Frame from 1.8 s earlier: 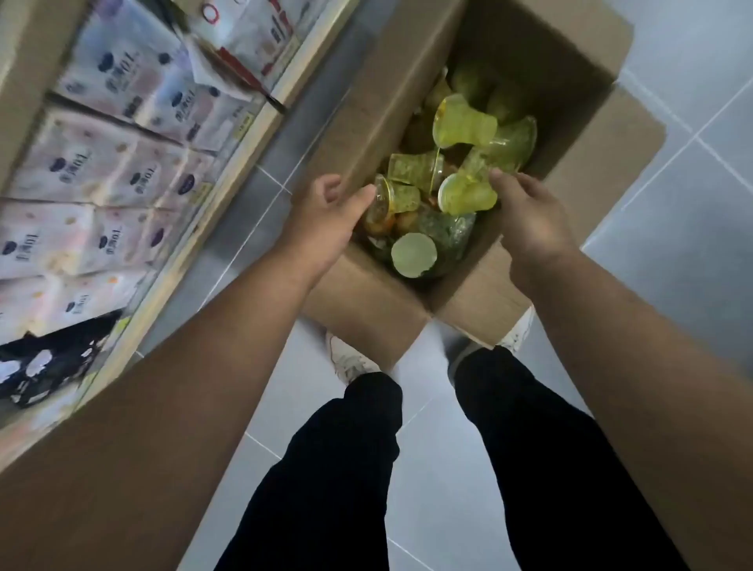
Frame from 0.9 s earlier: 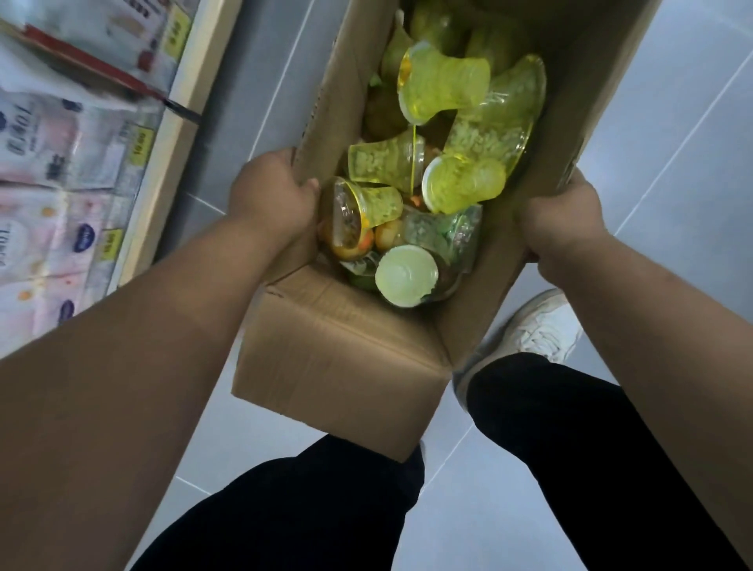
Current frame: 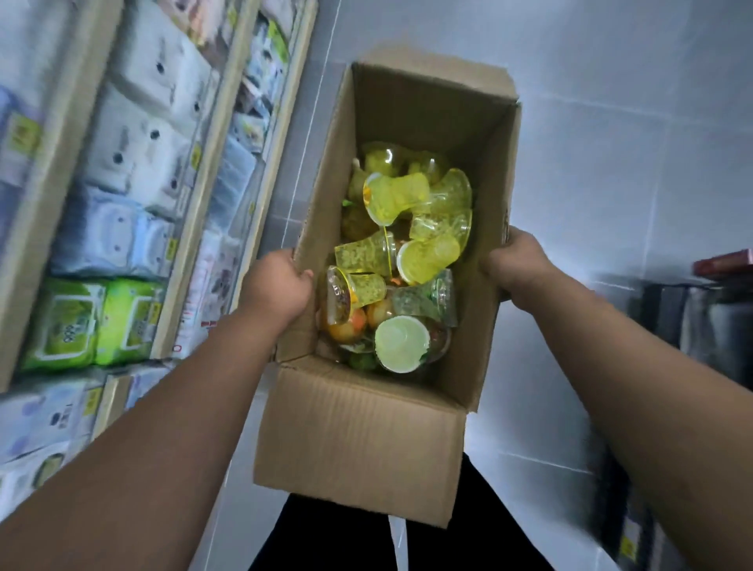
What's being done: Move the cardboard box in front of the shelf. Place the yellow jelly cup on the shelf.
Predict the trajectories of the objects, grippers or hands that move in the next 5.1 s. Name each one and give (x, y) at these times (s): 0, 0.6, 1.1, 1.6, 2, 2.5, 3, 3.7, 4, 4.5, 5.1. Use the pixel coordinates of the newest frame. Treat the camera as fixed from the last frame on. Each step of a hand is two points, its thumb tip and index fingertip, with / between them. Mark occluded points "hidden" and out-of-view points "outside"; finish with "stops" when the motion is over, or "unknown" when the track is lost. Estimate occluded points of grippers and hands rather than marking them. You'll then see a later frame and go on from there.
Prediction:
open cardboard box: (398, 259) outside outside outside outside outside outside outside outside stops
left hand: (308, 269)/(301, 264) outside outside outside outside outside outside outside outside outside outside
right hand: (485, 264)/(477, 246) outside outside outside outside outside outside outside outside outside outside

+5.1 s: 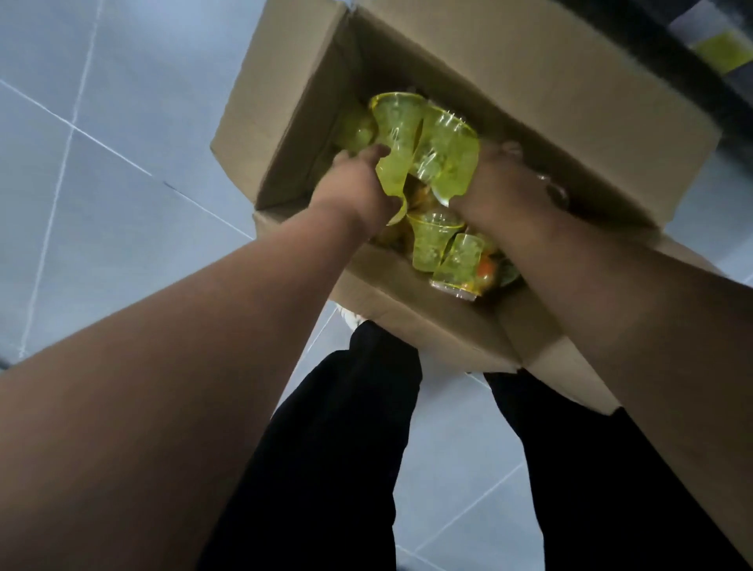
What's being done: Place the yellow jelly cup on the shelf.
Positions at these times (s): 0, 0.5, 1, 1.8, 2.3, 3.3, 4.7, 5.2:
right hand: (448, 196)/(484, 144) (475, 185)/(482, 151) unknown

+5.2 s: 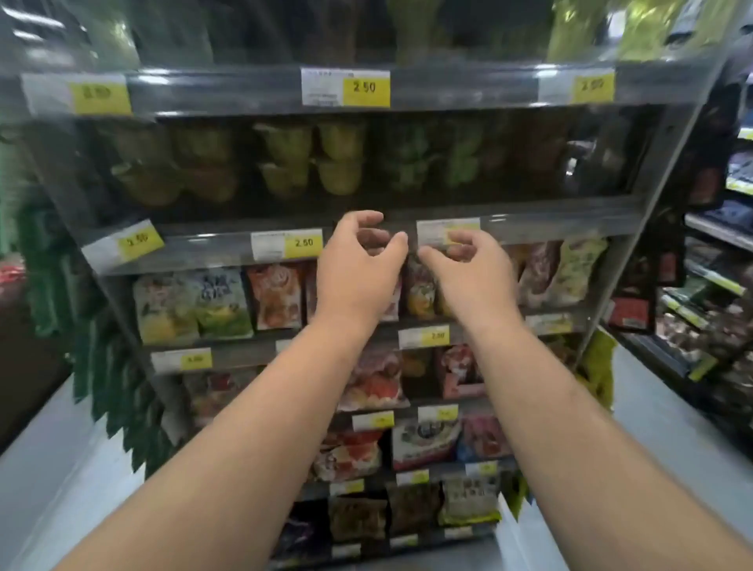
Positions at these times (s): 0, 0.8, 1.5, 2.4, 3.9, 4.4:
yellow jelly cup: hidden hidden outside outside (292, 342) (338, 133)
yellow jelly cup: hidden outside outside outside (365, 337) (447, 131)
left hand: (400, 239)/(383, 224) outside/(332, 570) outside outside (314, 341)/(282, 336) (372, 124)/(324, 122)
right hand: (419, 247)/(444, 235) outside/(382, 561) outside outside (342, 322)/(392, 290) (413, 108)/(476, 72)

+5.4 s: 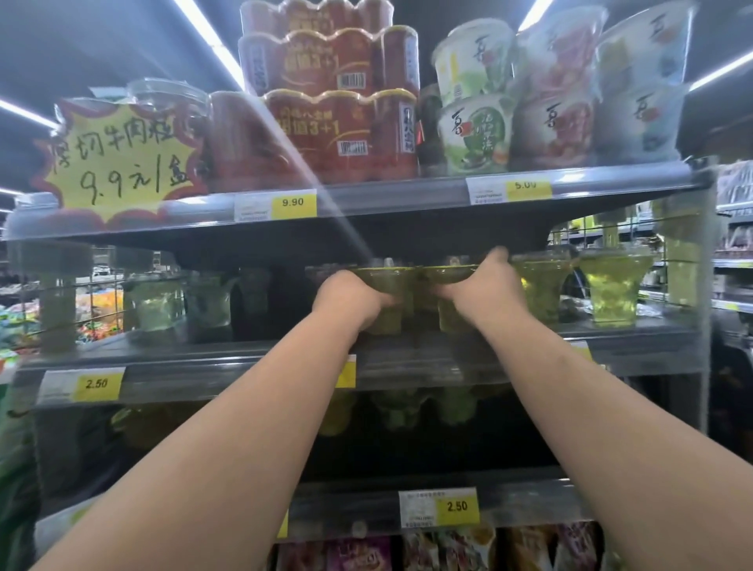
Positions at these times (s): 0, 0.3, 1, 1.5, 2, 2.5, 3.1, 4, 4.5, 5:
left hand: (406, 297)/(372, 298) (416, 299)/(377, 304) (343, 361)/(313, 343) outside outside outside outside outside outside outside
right hand: (430, 284)/(484, 261) (437, 294)/(488, 263) (383, 375)/(432, 342) outside outside outside outside outside outside outside

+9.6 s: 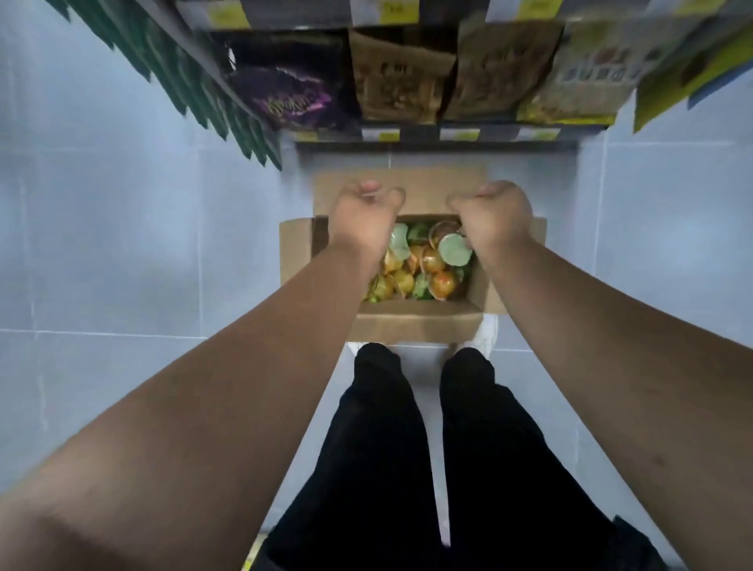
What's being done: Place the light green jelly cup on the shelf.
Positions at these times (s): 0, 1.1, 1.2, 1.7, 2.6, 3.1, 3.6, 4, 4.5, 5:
light green jelly cup: (399, 240) (394, 235) (395, 235) (382, 248) (254, 144) hidden hidden hidden hidden hidden
light green jelly cup: (455, 250) (450, 249) (449, 250) (442, 255) (391, 146) hidden hidden hidden hidden hidden
left hand: (402, 194)/(385, 193) (411, 244)/(398, 244) (407, 243)/(392, 245) (388, 256)/(377, 264) (291, 148)/(310, 175) unknown
right hand: (442, 202)/(467, 199) (456, 255)/(455, 236) (455, 256)/(457, 235) (429, 247)/(454, 249) (377, 134)/(382, 152) unknown

